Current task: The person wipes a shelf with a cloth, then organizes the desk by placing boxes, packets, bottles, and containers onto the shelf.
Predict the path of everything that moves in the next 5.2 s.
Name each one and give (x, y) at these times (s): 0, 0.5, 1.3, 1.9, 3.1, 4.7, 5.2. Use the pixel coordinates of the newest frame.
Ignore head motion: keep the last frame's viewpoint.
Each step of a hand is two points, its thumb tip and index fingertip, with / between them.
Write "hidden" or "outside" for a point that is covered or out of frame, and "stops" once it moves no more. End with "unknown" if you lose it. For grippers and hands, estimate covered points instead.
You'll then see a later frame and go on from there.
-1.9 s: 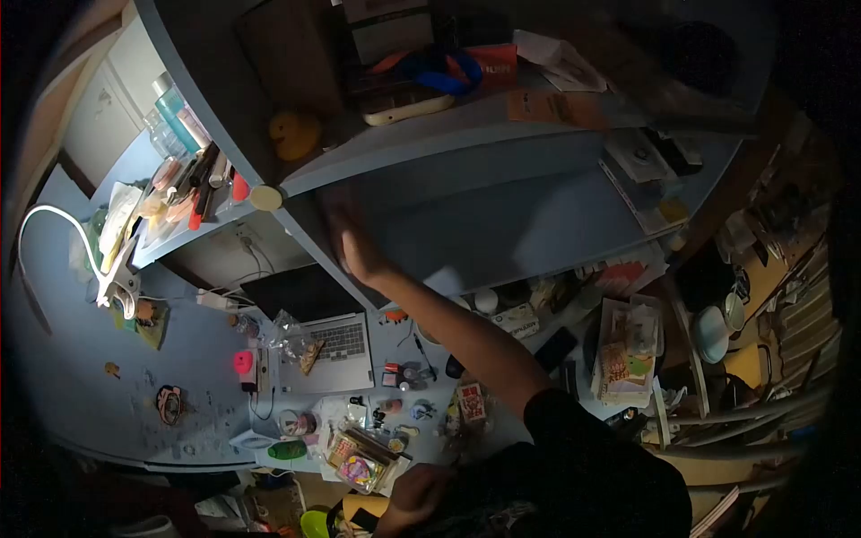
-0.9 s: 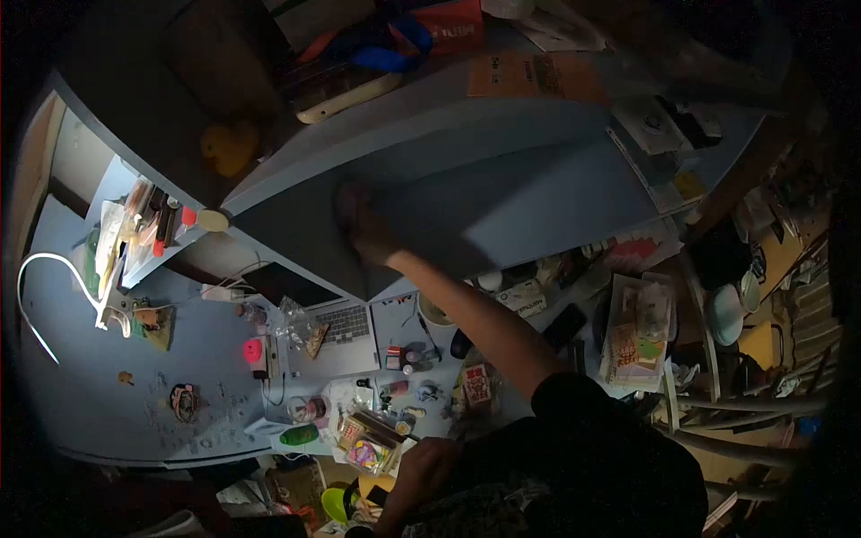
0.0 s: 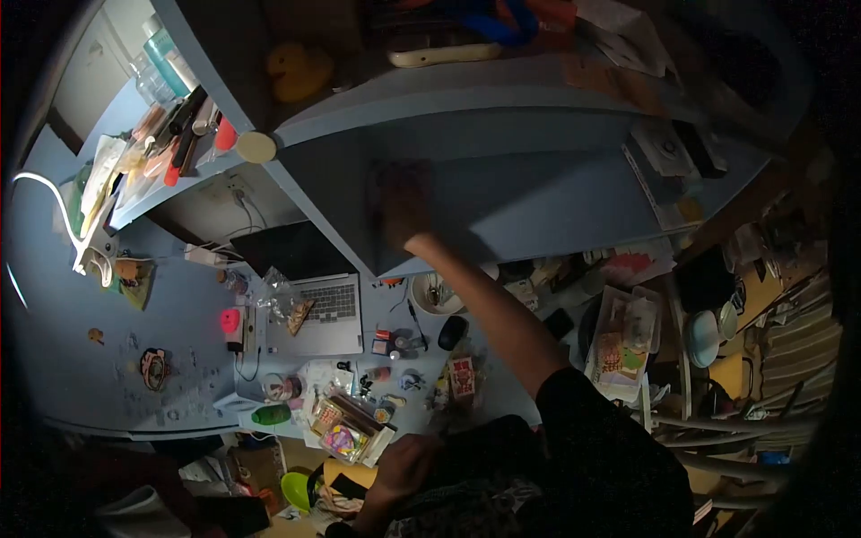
purple cloth: (402, 186) (405, 252) (523, 226) (493, 243) (618, 268) (628, 284) (539, 386)
left hand: (432, 451)/(437, 444) (435, 462)/(441, 456) (406, 476)/(412, 470) (437, 469)/(443, 464) (426, 468)/(434, 462) unknown
right hand: (396, 189)/(397, 166) (409, 284)/(392, 268) (493, 250)/(487, 222) (477, 284)/(473, 258) (626, 283)/(636, 263) (630, 291)/(632, 289) (581, 400)/(562, 393)

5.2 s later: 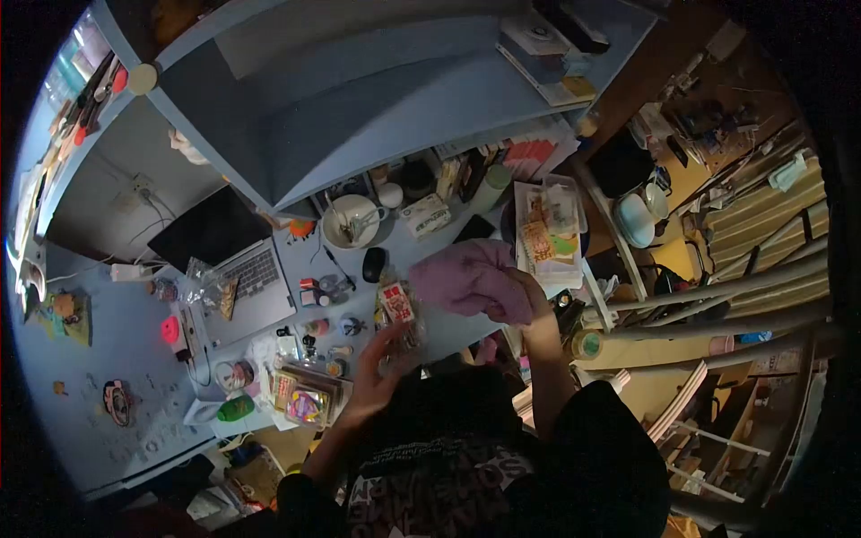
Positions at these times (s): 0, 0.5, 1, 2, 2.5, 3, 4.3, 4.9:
purple cloth: (468, 280) (469, 335) (459, 318) (466, 313) stops
bunch of snack packets with red label: (396, 308) (396, 308) (396, 308) (395, 308) (401, 308) (415, 307) (408, 310) (408, 310)
clear candy tub with purple label: (307, 405) (307, 405) (307, 405) (307, 405) (307, 405) (307, 405) (301, 408) (291, 414)
left hand: (405, 357)/(404, 330) (369, 489)/(392, 462) (338, 515)/(353, 491) (309, 453)/(307, 431) (313, 429)/(315, 412) (347, 382)/(348, 373) (307, 425)/(319, 415) (304, 419)/(308, 410)
right hand: (514, 276)/(491, 275) (468, 324)/(465, 316) (460, 318)/(460, 293) (386, 319)/(417, 297) (394, 324)/(424, 295) (409, 327)/(425, 302) (322, 398)/(320, 380) (319, 408)/(322, 387)

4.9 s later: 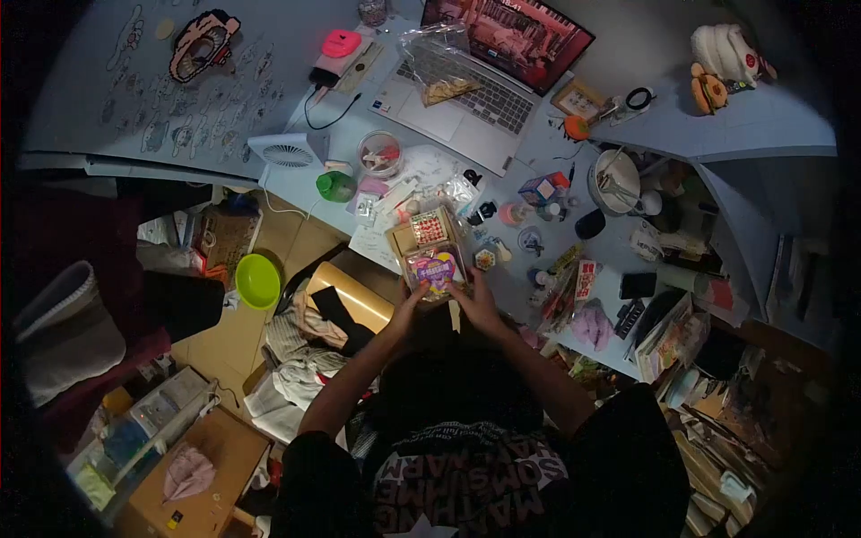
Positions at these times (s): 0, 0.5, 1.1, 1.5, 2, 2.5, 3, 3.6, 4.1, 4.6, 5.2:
clear candy tub with purple label: (433, 272) (411, 287) (403, 288) (394, 289) (392, 291) (439, 297) hidden hidden hidden (571, 324) (591, 350)
small red patterned box: (428, 229) (407, 242) (405, 242) (401, 241) (400, 234) (454, 233) hidden hidden hidden (601, 261) (606, 280)
flat brown cardboard box: (424, 245) (402, 258) (397, 258) (393, 257) (391, 250) (443, 255) hidden hidden hidden (579, 276) (578, 293)
white picture frame: (455, 249) (441, 258) (438, 261) (440, 265) (459, 274) (587, 301) (755, 312) (764, 266) (775, 267) stops
brown wooden picture frame: hidden hidden hidden hidden hidden (485, 270) hidden hidden hidden (613, 304) (613, 322)
left hand: (425, 282)/(423, 270) (398, 302)/(395, 282) (387, 301)/(388, 281) (379, 302)/(384, 287) (370, 305)/(379, 291) (413, 312)/(424, 295) unknown
right hand: (449, 286)/(464, 266) (447, 296)/(456, 284) (461, 287)/(472, 283) (465, 299)/(465, 289) (494, 313)/(494, 296) (612, 354)/(616, 334) (745, 369)/(743, 355) (760, 316)/(757, 306) (765, 291)/(752, 286) (765, 291)/(751, 289) (629, 311)/(602, 296)

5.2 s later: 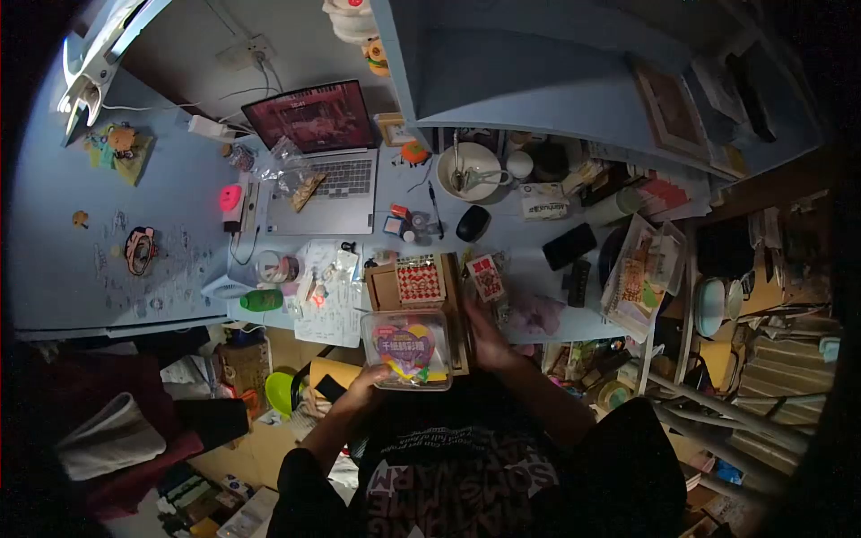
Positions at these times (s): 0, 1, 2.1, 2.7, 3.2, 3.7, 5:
clear candy tub with purple label: (406, 350) (405, 352) (403, 335) (410, 333) (405, 329) (399, 326) (406, 334)
small red patterned box: (418, 280) (427, 286) (422, 271) stops
flat brown cardboard box: (406, 303) (413, 306) (411, 292) (420, 287) (416, 285) (410, 283) (416, 289)
brown wooden picture frame: (453, 312) (477, 317) (609, 142) (623, 137) (662, 134) (673, 113) (683, 102)
left hand: (385, 373)/(403, 351) (383, 370)/(396, 336) (380, 350)/(390, 327) (378, 346)/(401, 340) (381, 343)/(397, 322) (369, 331)/(380, 322) (376, 339)/(395, 337)
right hand: (469, 294)/(441, 293) (493, 319)/(479, 304) (634, 138)/(619, 144) (666, 167)/(650, 152) (698, 174)/(686, 162) (701, 138)/(697, 135) (673, 122)/(695, 126)

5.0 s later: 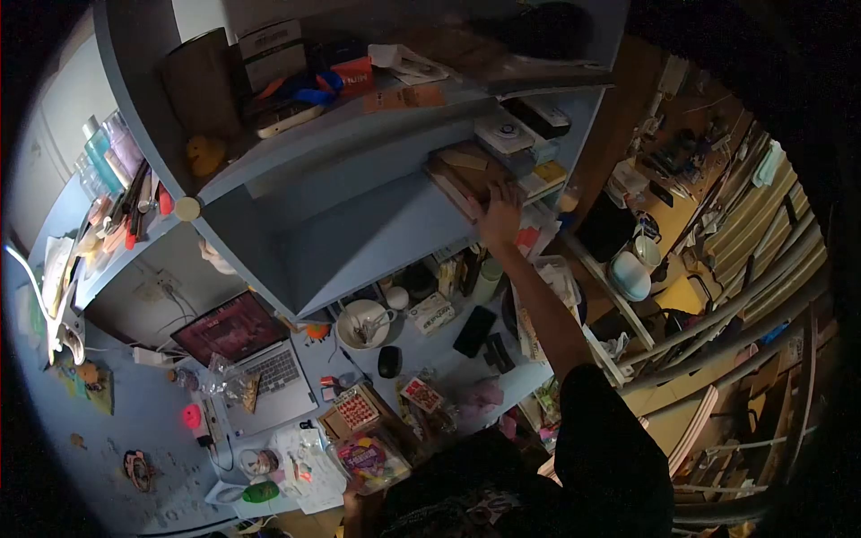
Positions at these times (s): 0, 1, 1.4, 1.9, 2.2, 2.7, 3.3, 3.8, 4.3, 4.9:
clear candy tub with purple label: (371, 461) (378, 444) (395, 420) (464, 272) (479, 185) (480, 151) hidden hidden hidden (483, 149)
small red patterned box: (357, 410) (366, 394) (385, 370) (454, 223) (471, 156) hidden hidden hidden hidden hidden
flat brown cardboard box: (359, 428) (368, 415) (385, 390) (448, 252) (468, 186) (471, 171) (474, 191) (473, 189) (472, 187) (474, 178)
left hand: (351, 474)/(365, 467) (376, 463)/(371, 441) (383, 437)/(369, 412) (440, 291)/(422, 275) (466, 199)/(456, 198) (464, 152)/(460, 161) (445, 149)/(444, 162) unknown
right hand: (472, 197)/(492, 184) (413, 430)/(399, 407) (431, 404)/(421, 385) (502, 323)/(508, 274) (512, 232)/(514, 201) (504, 186)/(508, 168) (506, 181)/(511, 166) (511, 179)/(520, 169) (514, 185)/(518, 171) (512, 205)/(513, 175)

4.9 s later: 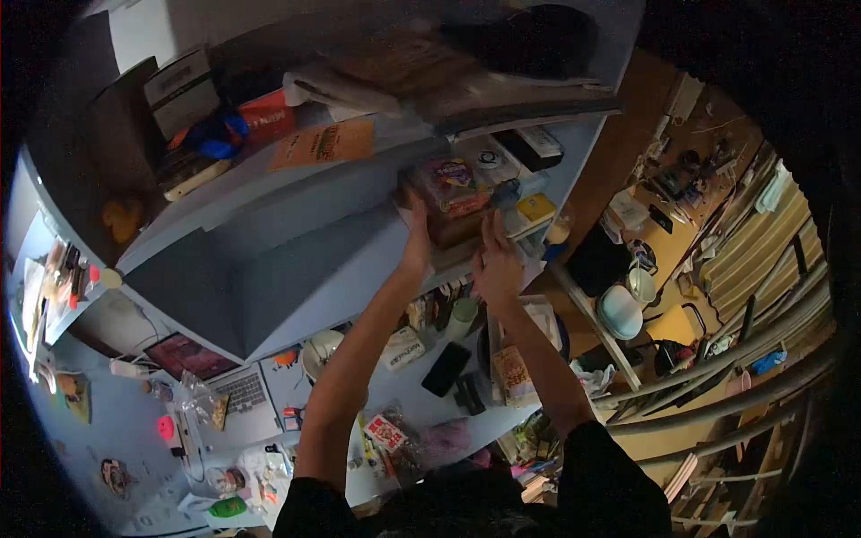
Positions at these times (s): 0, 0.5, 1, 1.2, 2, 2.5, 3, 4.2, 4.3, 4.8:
purple cloth: (445, 438) (445, 438) (445, 438) (445, 438) (445, 438) (445, 438) (442, 433) (286, 517) (278, 494) (276, 491)
clear candy tub with purple label: (451, 184) (451, 184) (456, 183) (457, 179) (329, 482) (302, 527) (303, 507) (297, 489) (311, 499) (300, 501)
left hand: (423, 227)/(418, 200) (378, 380)/(351, 329) (351, 487)/(325, 455) (341, 489)/(313, 457) (331, 490)/(313, 473) (275, 533)/(287, 517) (270, 506)/(290, 492) (276, 497)/(289, 487) (278, 497)/(290, 488) (268, 503)/(285, 490)
right hand: (485, 250)/(488, 216) (461, 198)/(496, 158) (432, 194)/(460, 168) (449, 184)/(474, 156) (346, 511)/(337, 477) (402, 439)/(407, 421) (442, 436)/(450, 419) (289, 511)/(266, 508) (285, 492)/(264, 486) (284, 487)/(264, 485)

